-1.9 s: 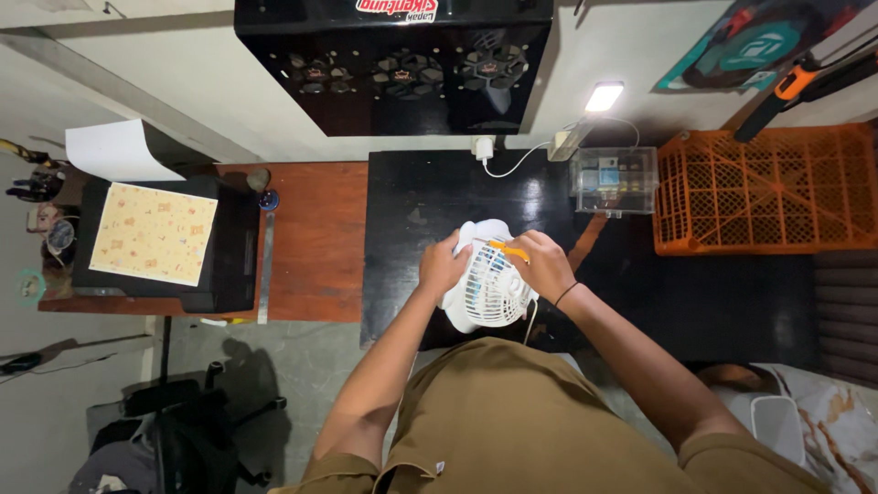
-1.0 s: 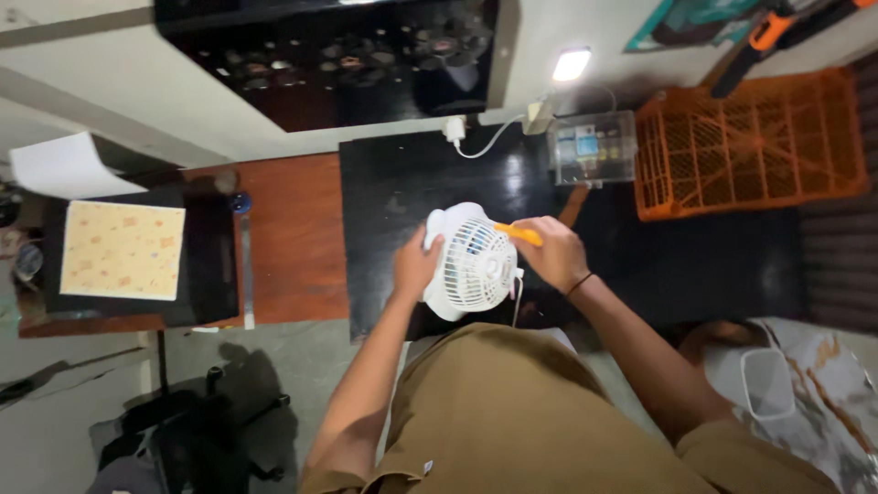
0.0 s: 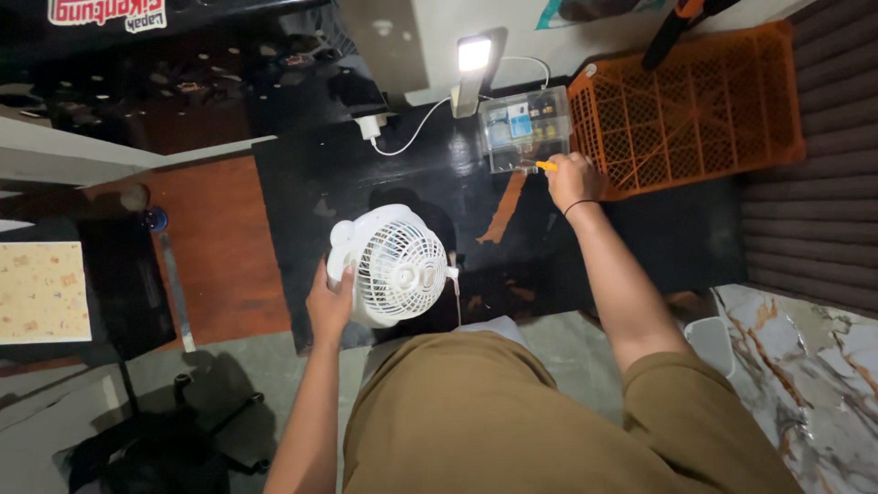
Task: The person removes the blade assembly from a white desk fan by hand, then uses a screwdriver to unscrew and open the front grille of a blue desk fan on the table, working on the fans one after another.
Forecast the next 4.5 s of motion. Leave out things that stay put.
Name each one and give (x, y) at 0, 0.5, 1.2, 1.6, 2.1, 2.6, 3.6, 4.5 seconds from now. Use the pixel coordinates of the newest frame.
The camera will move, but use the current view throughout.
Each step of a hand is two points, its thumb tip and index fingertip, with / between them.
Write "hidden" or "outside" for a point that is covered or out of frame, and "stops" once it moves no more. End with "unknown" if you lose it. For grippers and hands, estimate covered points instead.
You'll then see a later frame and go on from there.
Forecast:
orange-handled screwdriver: (545, 166) (545, 166) (410, 264) (398, 272) (398, 272) (394, 270) (396, 271) (460, 270)
left hand: (349, 268)/(326, 254) (349, 270)/(322, 252) (369, 270)/(355, 249) (362, 265)/(361, 253) (363, 265)/(360, 254) (358, 266)/(364, 259) (366, 278)/(368, 268) (388, 217)/(364, 208)
right hand: (544, 167)/(547, 157) (546, 171)/(550, 160) (413, 273)/(417, 256) (400, 283)/(405, 265) (402, 281)/(406, 264) (400, 279)/(401, 263) (408, 278)/(402, 264) (466, 282)/(470, 266)

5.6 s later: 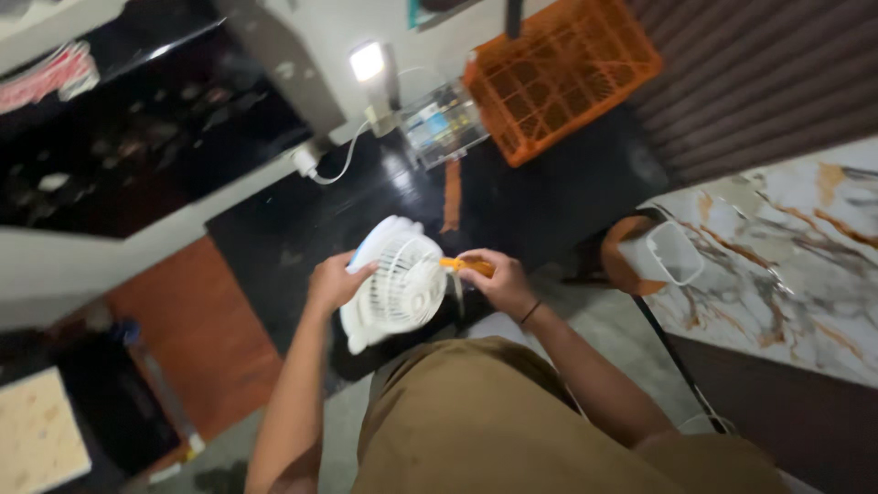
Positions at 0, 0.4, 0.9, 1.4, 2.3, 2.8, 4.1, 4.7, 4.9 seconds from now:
white desk fan with blue rim: (394, 283) (409, 263) stops
orange-handled screwdriver: (457, 263) (443, 267) (425, 269) (424, 267) (408, 273) (406, 277) (424, 280) stops
left hand: (377, 267)/(365, 256) (386, 269)/(375, 253) (388, 275)/(375, 257) (388, 275)/(376, 258) (387, 274)/(373, 259) (385, 275)/(373, 258) (391, 269)/(389, 259) stops
right hand: (460, 271)/(462, 257) (447, 275)/(449, 262) (431, 276)/(433, 265) (434, 276)/(432, 262) (422, 289)/(411, 278) (420, 294)/(408, 284) (430, 289)/(429, 274) (431, 286)/(423, 275) (431, 283)/(429, 269)

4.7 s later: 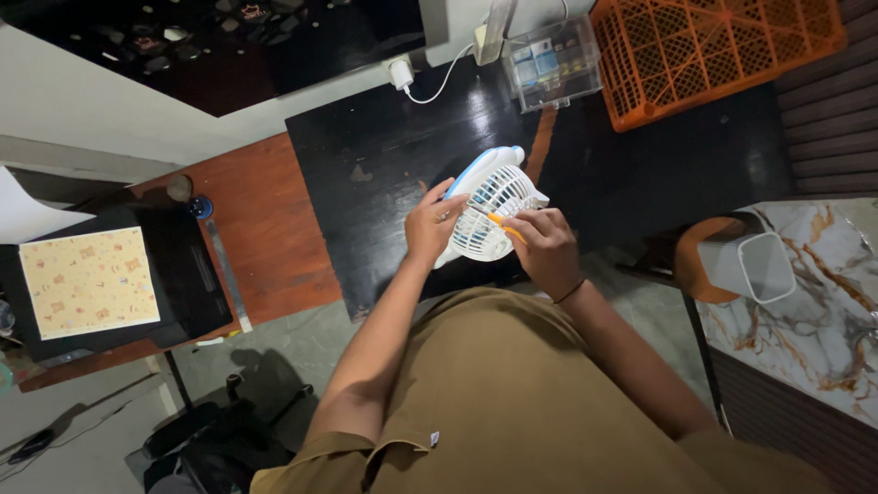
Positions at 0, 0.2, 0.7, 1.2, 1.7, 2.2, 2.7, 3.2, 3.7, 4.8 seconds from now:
orange-handled screwdriver: (499, 222) (505, 221) (511, 219) (517, 216) (511, 216) (507, 218) (505, 225) (504, 225) (503, 219) (494, 214)
left hand: (465, 208)/(465, 194) (465, 209)/(467, 196) (469, 211)/(469, 186) (467, 207)/(452, 182) (470, 211)/(454, 187) (472, 219)/(455, 190) (468, 221)/(452, 197) (466, 223)/(450, 197) (465, 219)/(450, 192) (461, 216)/(446, 188)
right hand: (508, 235)/(505, 221) (510, 231)/(513, 216) (517, 225)/(521, 216) (523, 222)/(528, 214) (516, 224)/(521, 214) (514, 230)/(517, 215) (506, 240)/(520, 222) (507, 232)/(517, 223) (507, 225)/(516, 222) (499, 226)/(509, 213)

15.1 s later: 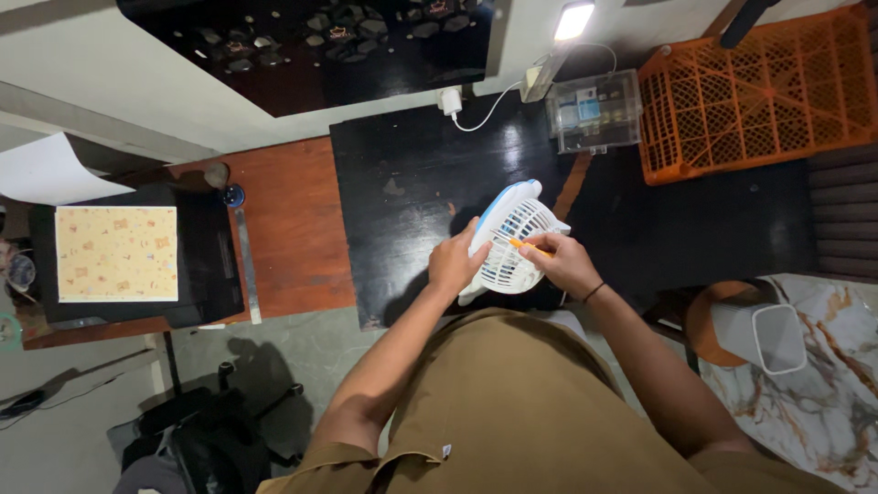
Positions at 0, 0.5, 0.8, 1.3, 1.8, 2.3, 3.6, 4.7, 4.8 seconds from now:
orange-handled screwdriver: (523, 247) (522, 246) (524, 248) (522, 248) (523, 248) (521, 246) (604, 152) (612, 152) (613, 152)
left hand: (490, 245)/(476, 216) (489, 245)/(475, 215) (491, 247)/(476, 216) (489, 246)/(476, 216) (490, 246)/(475, 216) (488, 247)/(476, 214) (504, 230)/(483, 219) (504, 233)/(512, 220) (507, 232)/(512, 221)
right hand: (522, 251)/(527, 244) (525, 257)/(534, 243) (527, 252)/(530, 253) (521, 257)/(526, 243) (519, 259)/(527, 244) (516, 252)/(524, 242) (606, 156)/(608, 144) (613, 153)/(621, 144) (610, 148)/(619, 142)

